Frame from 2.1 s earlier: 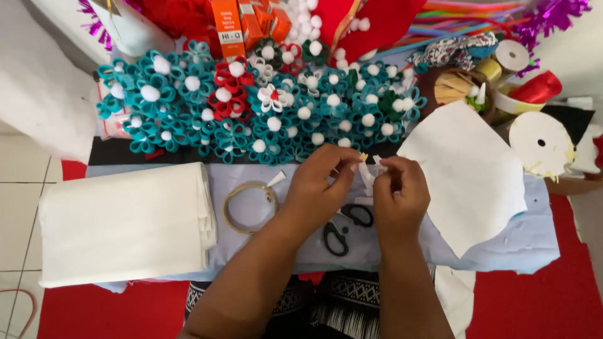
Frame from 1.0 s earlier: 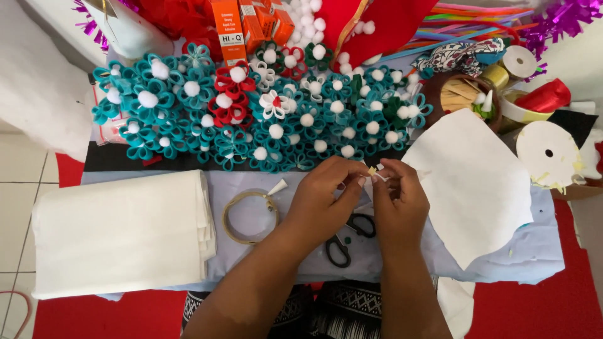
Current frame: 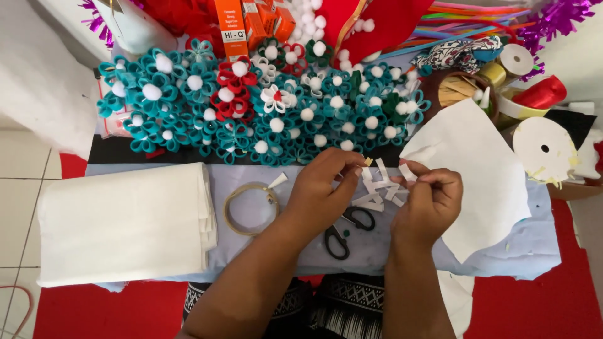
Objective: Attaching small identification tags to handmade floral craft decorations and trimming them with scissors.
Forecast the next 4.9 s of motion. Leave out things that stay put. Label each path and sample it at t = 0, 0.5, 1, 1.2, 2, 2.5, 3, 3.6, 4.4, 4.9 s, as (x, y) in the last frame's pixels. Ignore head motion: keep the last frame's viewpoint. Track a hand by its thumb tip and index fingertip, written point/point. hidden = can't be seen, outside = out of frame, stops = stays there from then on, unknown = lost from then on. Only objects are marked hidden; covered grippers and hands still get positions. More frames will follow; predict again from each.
small white felt strip: (407, 172) (398, 160) (388, 164) (382, 162) (369, 183) (365, 177) (362, 175) (365, 176) (375, 190) (372, 189)
small yellow tape piece: (368, 161) (365, 158) (364, 154) (364, 154) (366, 149) (360, 146) (358, 145) (364, 146) (382, 160) (388, 167)
left hand: (356, 168)/(366, 161) (355, 168)/(363, 158) (353, 167)/(361, 155) (354, 169)/(362, 154) (366, 173)/(364, 150) (361, 169)/(355, 149) (357, 164)/(354, 148) (362, 172)/(362, 149) (371, 190)/(379, 162) (370, 195)/(386, 168)
right hand: (413, 180)/(424, 185) (406, 165)/(416, 162) (394, 166)/(400, 157) (390, 167)/(397, 159) (366, 173)/(384, 159) (373, 177)/(389, 159) (367, 181)/(386, 160) (365, 177)/(386, 159) (382, 171)/(378, 165) (377, 174)/(376, 174)

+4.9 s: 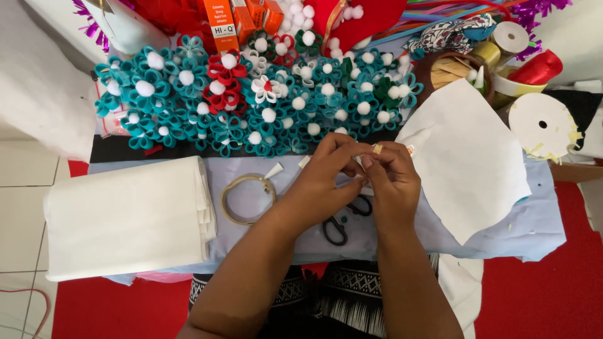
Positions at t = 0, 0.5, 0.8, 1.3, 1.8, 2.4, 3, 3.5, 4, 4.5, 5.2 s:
small white felt strip: (364, 172) (359, 163) (358, 164) (358, 164) (359, 159) (358, 163) (360, 166) (358, 166) (359, 169) (361, 172) (369, 161)
small yellow tape piece: (377, 149) (346, 124) (348, 125) (350, 127) (349, 125) (350, 128) (344, 123) (355, 135) (343, 126) (348, 126) (336, 116)
left hand: (361, 177)/(375, 149) (348, 159)/(345, 128) (351, 162)/(347, 128) (351, 164)/(348, 130) (350, 159)/(347, 129) (352, 163)/(347, 131) (351, 162)/(341, 125) (352, 163)/(351, 133) (353, 168)/(341, 127) (363, 177)/(347, 125) (356, 158)/(337, 122)
right hand: (368, 157)/(367, 158) (368, 164)/(365, 171) (368, 162)/(366, 169) (365, 160)/(365, 167) (364, 159)/(367, 155) (357, 164)/(359, 165) (364, 164)/(362, 164) (363, 164)/(359, 167) (361, 168)/(354, 169) (361, 178)/(357, 170) (367, 168)/(371, 161)

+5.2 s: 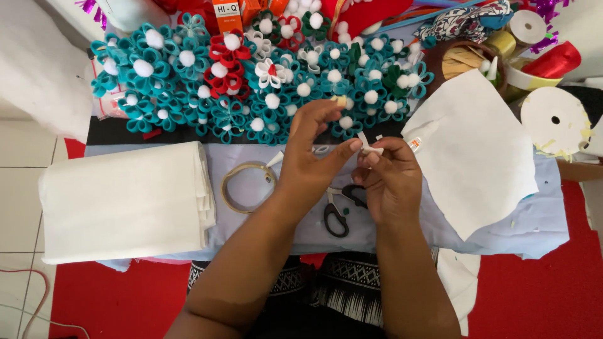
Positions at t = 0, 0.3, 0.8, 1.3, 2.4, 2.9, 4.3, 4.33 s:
small white felt strip: (372, 150) (370, 152) (367, 150) (339, 162) stops
small white felt strip: hidden hidden hidden hidden (374, 135) (374, 144) (367, 149) (365, 154)
small yellow tape piece: (341, 101) (357, 116) (352, 112) (300, 102) (327, 110) (356, 114) (364, 120) (363, 121)
left hand: (360, 146)/(341, 106) (360, 150)/(352, 119) (358, 146)/(349, 114) (307, 122)/(301, 107) (321, 123)/(324, 114) (355, 149)/(354, 119) (357, 148)/(359, 122) (358, 148)/(360, 122)
right hand: (370, 156)/(374, 149) (365, 156)/(370, 149) (367, 151)/(367, 146) (362, 153)/(361, 145) (378, 143)/(380, 148) (378, 143)/(380, 143) (366, 153)/(369, 145) (365, 153)/(367, 147)

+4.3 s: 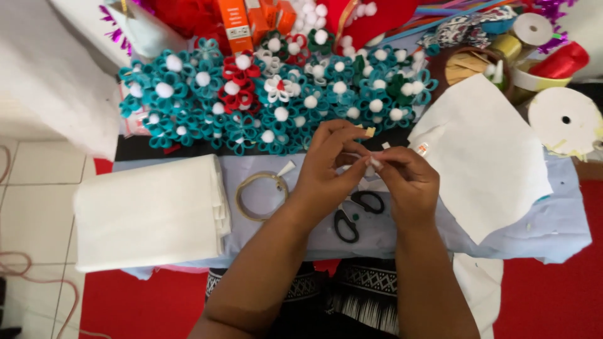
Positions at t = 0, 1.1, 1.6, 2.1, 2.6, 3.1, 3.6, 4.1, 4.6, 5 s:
small white felt strip: (374, 162) (375, 159) (375, 153) (371, 158) (372, 156) (371, 157) (370, 164) (371, 165) (366, 162) (365, 152)
small yellow tape piece: (370, 131) (368, 129) (364, 129) (368, 134) (368, 133) (370, 135) (381, 143) (387, 153) (385, 156) hidden
left hand: (366, 157)/(367, 132) (367, 159)/(363, 131) (363, 156)/(358, 130) (367, 157)/(364, 136) (368, 158)/(364, 136) (369, 160)/(367, 138) (368, 161)/(377, 144) (367, 165)/(384, 156) (361, 162)/(378, 155) (361, 151)/(366, 139)
right hand: (374, 161)/(376, 156) (385, 156)/(377, 160) (379, 157)/(381, 152) (374, 160)/(374, 158) (381, 160)/(380, 159) (381, 159)/(380, 158) (388, 156)/(385, 151) (393, 155)/(392, 152) (390, 158)/(391, 161) (386, 158)/(385, 159)

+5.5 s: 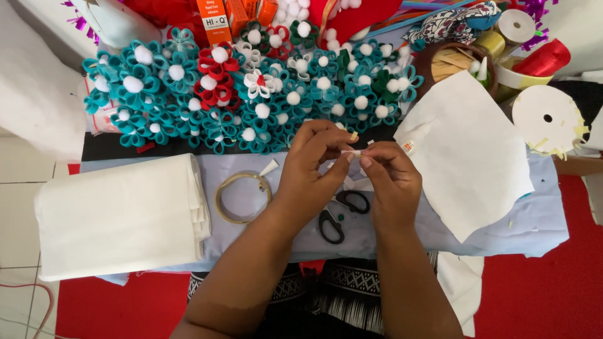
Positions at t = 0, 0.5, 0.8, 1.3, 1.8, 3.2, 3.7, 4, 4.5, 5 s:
small white felt strip: (351, 153) (353, 153) (354, 157) (354, 154) (354, 156) (354, 161) (356, 164) (358, 168) (355, 155) (354, 156)
left hand: (349, 153)/(353, 138) (350, 154)/(353, 139) (353, 156)/(358, 142) (349, 152)/(352, 138) (348, 152)/(352, 135) (347, 155)/(361, 144) (351, 161)/(365, 151) (350, 158)/(363, 149) (345, 153)/(353, 144) (348, 154)/(356, 146)
right hand: (365, 156)/(364, 157) (366, 155)/(365, 156) (365, 155)/(365, 156) (362, 156)/(361, 150) (356, 157)/(355, 159) (359, 157)/(354, 160) (358, 160)/(350, 159) (359, 165)/(352, 162) (358, 158)/(358, 154) (357, 156)/(358, 156)

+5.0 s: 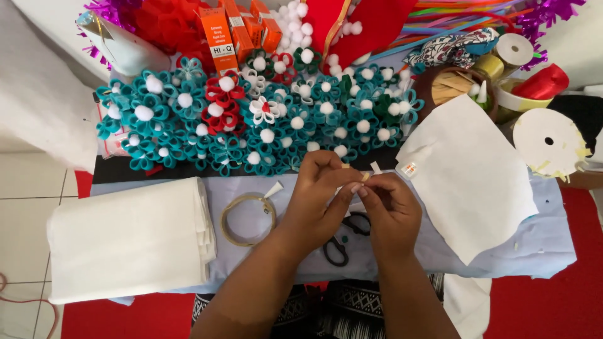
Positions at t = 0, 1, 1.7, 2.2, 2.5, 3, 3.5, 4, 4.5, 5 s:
small white felt strip: (358, 186) (358, 178) (339, 189) (341, 202) hidden hidden hidden hidden hidden hidden
small white felt strip: hidden hidden hidden (350, 184) (373, 178) (371, 188) (370, 189) (365, 187) (361, 182) (355, 182)
left hand: (353, 184)/(361, 178) (350, 179)/(354, 164) (306, 178)/(317, 152) (326, 168)/(334, 157) (351, 189)/(356, 165) (341, 180)/(353, 163) (364, 193)/(360, 165) (361, 188)/(354, 164) (357, 186)/(353, 163) (353, 185)/(350, 162)
right hand: (361, 184)/(363, 183) (364, 180)/(363, 180) (341, 192)/(351, 196) (348, 185)/(348, 181) (368, 182)/(371, 175) (380, 180)/(377, 177) (370, 183)/(376, 179) (373, 183)/(365, 180) (370, 182)/(363, 175) (367, 180)/(358, 174)

